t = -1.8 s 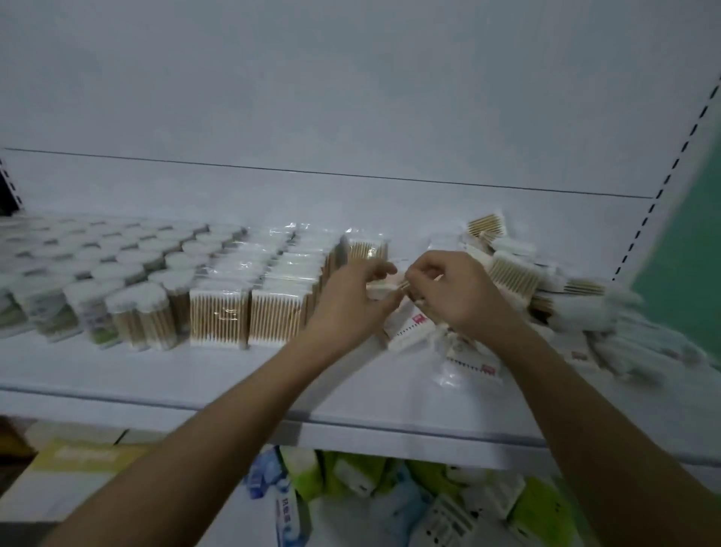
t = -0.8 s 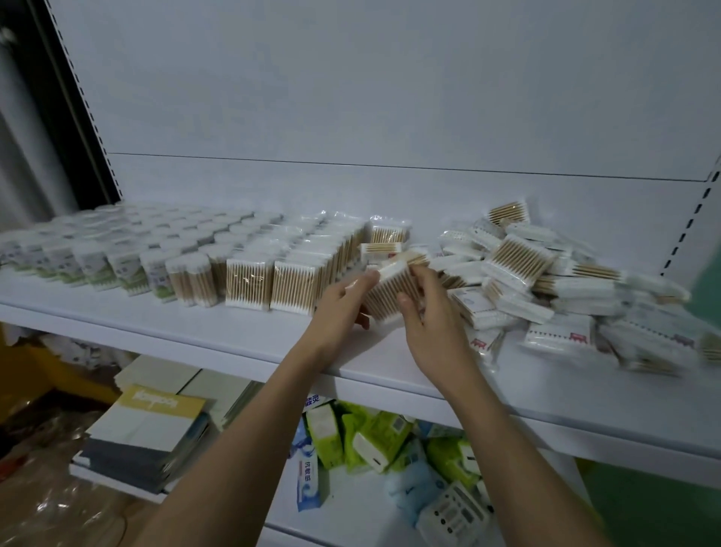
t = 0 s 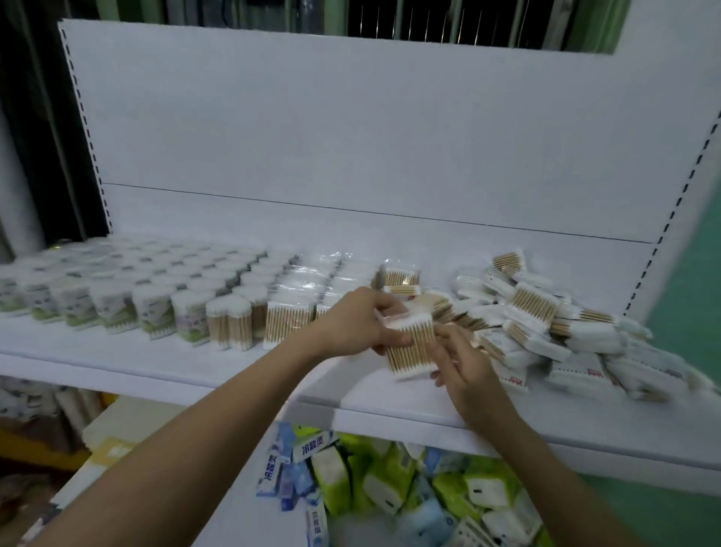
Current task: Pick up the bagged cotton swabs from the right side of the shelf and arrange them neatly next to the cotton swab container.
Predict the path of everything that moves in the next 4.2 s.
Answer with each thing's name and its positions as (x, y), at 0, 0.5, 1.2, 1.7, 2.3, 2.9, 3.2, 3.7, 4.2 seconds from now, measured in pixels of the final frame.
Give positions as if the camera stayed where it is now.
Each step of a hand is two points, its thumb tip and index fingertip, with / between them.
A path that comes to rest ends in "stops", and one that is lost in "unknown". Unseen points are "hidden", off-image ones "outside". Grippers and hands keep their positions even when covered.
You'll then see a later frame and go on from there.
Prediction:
bag of cotton swabs: (409, 344) (380, 233) (394, 279) (399, 283) (399, 283) (399, 283) (399, 283) (399, 283) hidden
bag of cotton swabs: (513, 379) (513, 379) (513, 379) (513, 379) (513, 379) (518, 383) (513, 378) (518, 376) (436, 309)
bag of cotton swabs: (400, 292) (394, 294) (391, 313) (394, 310) (399, 307) (399, 307) (399, 307) hidden hidden
left hand: (410, 341)/(408, 317) (374, 229)/(373, 215) (394, 266)/(399, 258) (410, 254)/(411, 237) (452, 364)/(453, 356) (559, 406)/(496, 365) (533, 378)/(507, 376) (536, 328)/(513, 347) (439, 300)/(434, 288)
right hand: (427, 340)/(420, 335) (389, 285)/(401, 284) (386, 312)/(395, 303) (387, 296)/(394, 287) (528, 369)/(520, 368) (557, 414)/(546, 413) (560, 411)/(552, 388) (529, 393)/(525, 385) (450, 341)/(442, 337)

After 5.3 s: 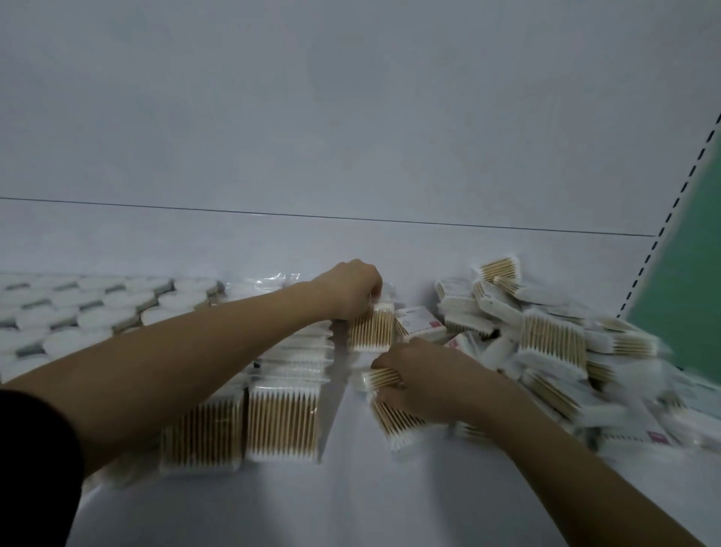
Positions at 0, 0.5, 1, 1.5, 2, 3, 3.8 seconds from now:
bag of cotton swabs: (433, 374) (433, 374) (444, 381) (457, 435) (433, 424) (374, 298) (371, 333)
bag of cotton swabs: (382, 378) (393, 384) hidden hidden hidden (375, 392) (383, 396)
left hand: (373, 306)/(376, 292) (406, 314)/(413, 315) (448, 419)/(439, 387) (460, 499)/(464, 457) (386, 447)/(439, 407) (366, 284)/(367, 265) (376, 311)/(377, 296)
right hand: (373, 385)/(371, 371) (468, 350)/(471, 365) (491, 486)/(519, 517) (527, 421)/(520, 429) (465, 478)/(454, 412) (386, 380)/(382, 364) (372, 410)/(363, 374)

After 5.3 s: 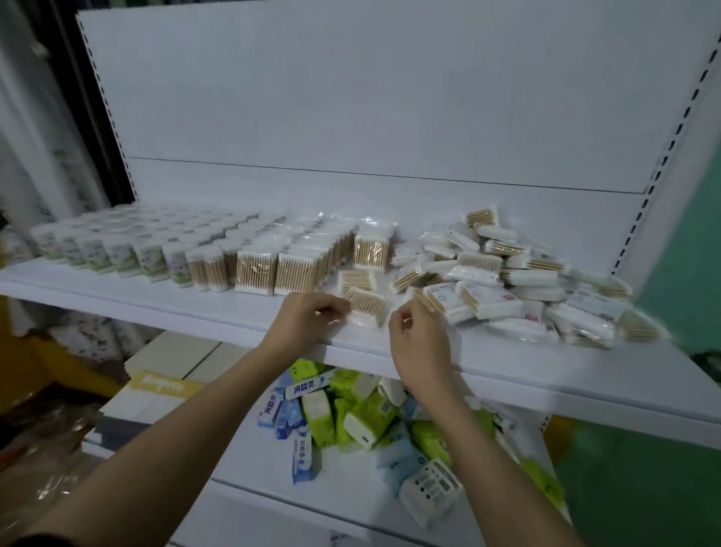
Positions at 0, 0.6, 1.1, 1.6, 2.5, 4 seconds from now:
bag of cotton swabs: (364, 307) (383, 301) (343, 279) (354, 242) (373, 252) (373, 252)
left hand: (338, 315)/(345, 307) (358, 290)/(349, 265) (331, 270)/(338, 243) (336, 218)/(361, 214) (373, 240)/(380, 235) (396, 313)/(336, 251)
right hand: (394, 311)/(395, 323) (399, 316)/(393, 308) (375, 315)/(378, 307) (344, 287)/(345, 268) (367, 291)/(363, 288) (370, 314)/(370, 310)

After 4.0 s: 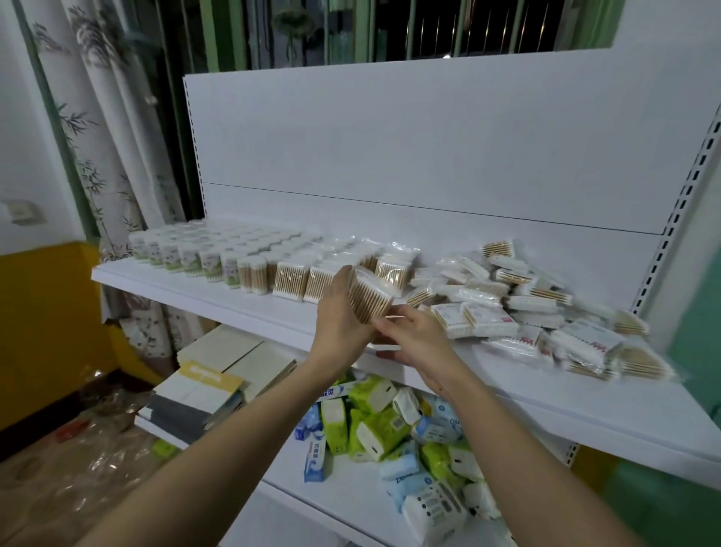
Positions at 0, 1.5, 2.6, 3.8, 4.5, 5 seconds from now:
bag of cotton swabs: (370, 297) (383, 280) hidden (394, 271) hidden hidden
bag of cotton swabs: (482, 292) (482, 292) (482, 292) (443, 275) (373, 282) (379, 287)
left hand: (395, 320)/(351, 265) (384, 267)/(397, 256) (460, 269)/(466, 257) (415, 241)/(417, 230) (366, 267)/(373, 259) (374, 264)/(390, 260)
right hand: (373, 318)/(374, 315) (402, 253)/(400, 254) (484, 237)/(484, 247) (448, 281)/(445, 273) (363, 313)/(364, 308) (356, 319)/(365, 305)

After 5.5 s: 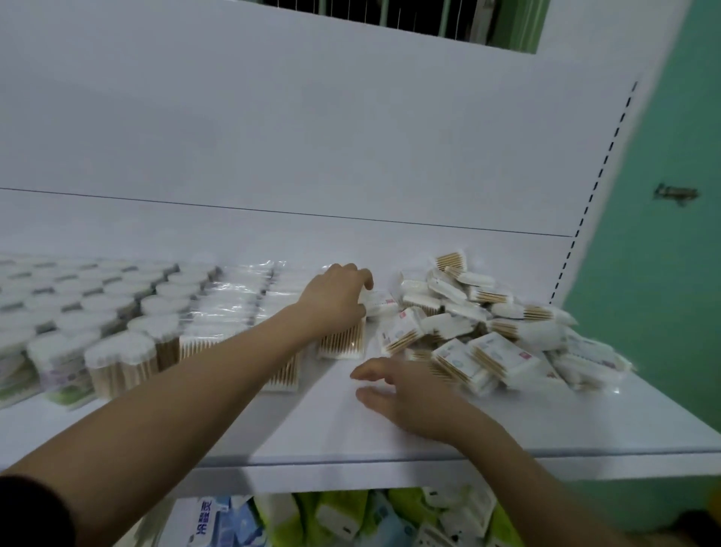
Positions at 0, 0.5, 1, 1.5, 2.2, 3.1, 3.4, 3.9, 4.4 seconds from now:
bag of cotton swabs: (381, 305) (392, 300) (384, 266) (379, 252) (344, 332) (352, 341) (345, 336) stops
bag of cotton swabs: (505, 360) (505, 360) (505, 360) (505, 360) (505, 360) (505, 360) (505, 360) (506, 356) (535, 394)
left hand: (360, 300)/(370, 281) (393, 304)/(390, 291) (379, 240)/(386, 244) (371, 218)/(385, 216) (345, 319)/(352, 297) (360, 327)/(380, 286) (472, 355)/(474, 334) (517, 377)/(510, 350) (531, 390)/(543, 377)
right hand: (357, 387)/(349, 374) (432, 261)/(427, 259) (426, 247)/(417, 244) (393, 249)/(389, 243) (371, 358)/(380, 334) (387, 368)/(378, 352) (533, 392)/(520, 388) (598, 433)/(562, 417) (600, 401)/(585, 378)

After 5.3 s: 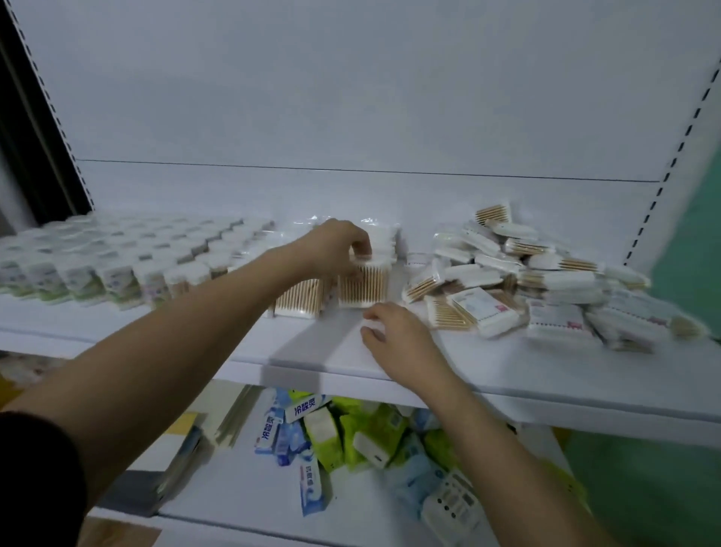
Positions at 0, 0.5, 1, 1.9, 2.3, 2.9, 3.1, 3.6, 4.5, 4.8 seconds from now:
bag of cotton swabs: (484, 310) (484, 310) (484, 310) (466, 292) (465, 306) (413, 313) (371, 294) (363, 296) (356, 299) (352, 294)
left hand: (358, 265)/(366, 253) (354, 265)/(385, 237) (399, 289)/(407, 276) (455, 299)/(459, 291) (452, 301)/(447, 289) (413, 305)/(405, 289) (375, 289)/(372, 263) (366, 283)/(367, 263) (371, 272)/(378, 241) (427, 323)/(432, 297)
right hand: (366, 324)/(364, 314) (380, 325)/(383, 332) (401, 322)/(394, 322) (500, 365)/(494, 351) (506, 355)/(505, 335) (428, 322)/(432, 306) (383, 316)/(394, 305) (386, 326)/(384, 336) (400, 277)/(396, 283) (456, 328)/(465, 345)

